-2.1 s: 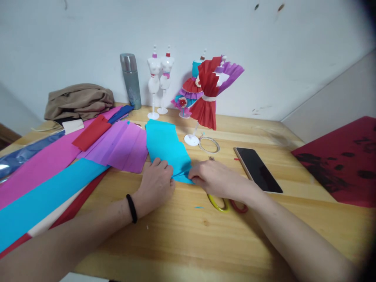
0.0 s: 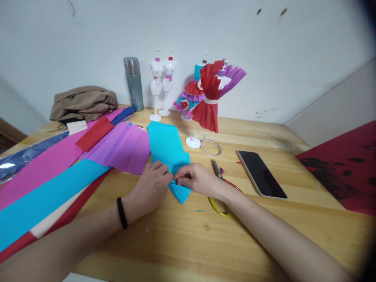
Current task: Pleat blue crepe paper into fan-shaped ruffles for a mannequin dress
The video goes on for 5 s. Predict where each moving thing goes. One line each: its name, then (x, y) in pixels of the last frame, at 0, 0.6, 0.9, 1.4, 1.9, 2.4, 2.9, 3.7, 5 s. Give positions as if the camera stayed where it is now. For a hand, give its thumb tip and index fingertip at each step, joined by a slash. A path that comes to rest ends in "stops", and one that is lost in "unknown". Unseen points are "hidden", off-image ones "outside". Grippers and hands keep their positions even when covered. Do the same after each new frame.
left hand: (166, 181)/(167, 186) (158, 189)/(160, 197) (156, 190)/(161, 197) (158, 189)/(163, 195) (159, 190)/(163, 195) (161, 187)/(164, 194) (159, 187)/(163, 194) (160, 187)/(164, 193) (163, 184)/(164, 188)
right hand: (180, 181)/(175, 186) (173, 182)/(175, 183) (170, 182)/(170, 183) (168, 187)/(169, 188) (170, 181)/(170, 184) (169, 178)/(168, 179) (169, 182)/(169, 186) (169, 177)/(169, 181) (167, 191)/(167, 188)

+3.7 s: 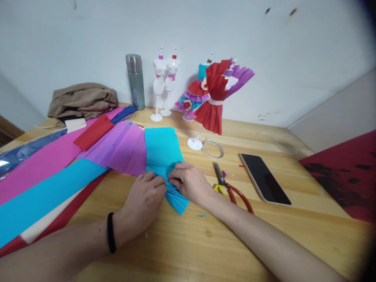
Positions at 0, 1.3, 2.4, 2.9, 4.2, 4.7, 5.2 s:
left hand: (161, 189)/(164, 196) (163, 186)/(164, 190) (151, 163)/(136, 180) (149, 160)/(149, 156) (167, 185)/(165, 190) (167, 183)/(164, 189) (168, 187)/(164, 191)
right hand: (170, 179)/(170, 183) (167, 194)/(167, 190) (169, 181)/(171, 188) (170, 182)/(174, 189) (186, 172)/(184, 178) (196, 177)/(187, 172) (179, 174)/(175, 172)

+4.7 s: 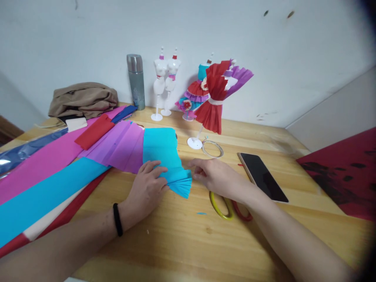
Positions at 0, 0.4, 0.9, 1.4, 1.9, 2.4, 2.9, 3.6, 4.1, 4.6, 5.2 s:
blue crepe paper piece with pleats: (165, 160) (166, 161) (166, 161) (175, 172) (176, 171) (177, 171) (176, 172) (176, 172) (178, 169) stops
left hand: (168, 182)/(165, 188) (169, 185)/(165, 189) (171, 186)/(166, 189) (170, 193)/(168, 196) (161, 183)/(162, 186) (162, 181)/(166, 181) (162, 186)/(158, 186) (161, 188)/(157, 186) (164, 189)/(157, 188) (164, 185)/(159, 188) (164, 184)/(161, 188)
right hand: (196, 176)/(188, 171) (180, 173)/(176, 171) (181, 170)/(177, 168) (181, 172)/(179, 174) (174, 184)/(170, 184) (176, 184)/(179, 187) (184, 176)/(181, 180) (175, 181)/(174, 184) (172, 178)/(173, 180) stops

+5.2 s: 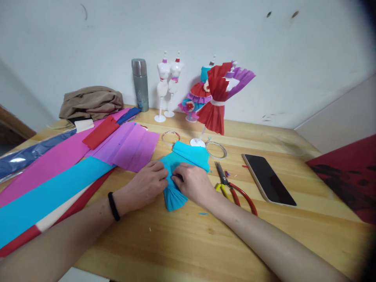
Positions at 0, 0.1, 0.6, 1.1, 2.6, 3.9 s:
blue crepe paper piece with pleats: (180, 168) (180, 168) (181, 168) (181, 168) (176, 167) (178, 161)
left hand: (166, 183)/(164, 187) (166, 183)/(164, 187) (165, 183)/(164, 187) (165, 182)/(167, 186) (162, 171)/(164, 163) (172, 170)/(166, 174)
right hand: (174, 177)/(174, 178) (174, 177)/(173, 180) (173, 178)/(176, 179) (174, 180)/(172, 183) (170, 189)/(172, 194) (173, 170)/(170, 177)

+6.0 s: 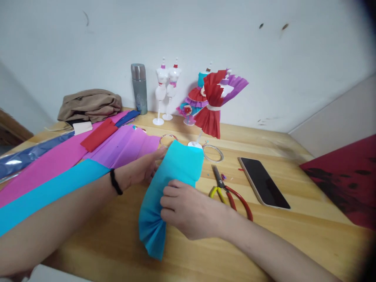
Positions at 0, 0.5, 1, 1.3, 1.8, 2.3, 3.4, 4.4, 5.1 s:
blue crepe paper piece with pleats: (167, 188) (170, 172) (173, 163) (177, 159) (178, 172) (178, 170) (179, 175) (180, 177) (177, 163)
right hand: (167, 219)/(172, 222) (171, 202)/(175, 206) (176, 184)/(176, 187) (181, 185)/(175, 182) (194, 197)/(192, 203) (187, 211)/(188, 212) (184, 219)/(190, 223) unknown

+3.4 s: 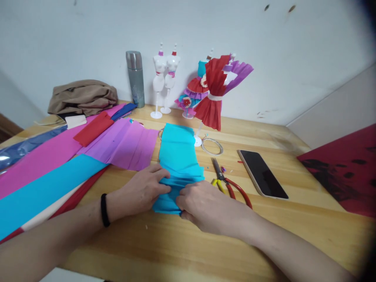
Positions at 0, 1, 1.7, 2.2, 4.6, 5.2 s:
blue crepe paper piece with pleats: (178, 168) (179, 170) (176, 157) stops
left hand: (164, 190)/(165, 198) (168, 205)/(168, 211) (168, 183)/(165, 189) (168, 181)/(166, 188) (159, 186)/(159, 198) (158, 168)/(163, 166)

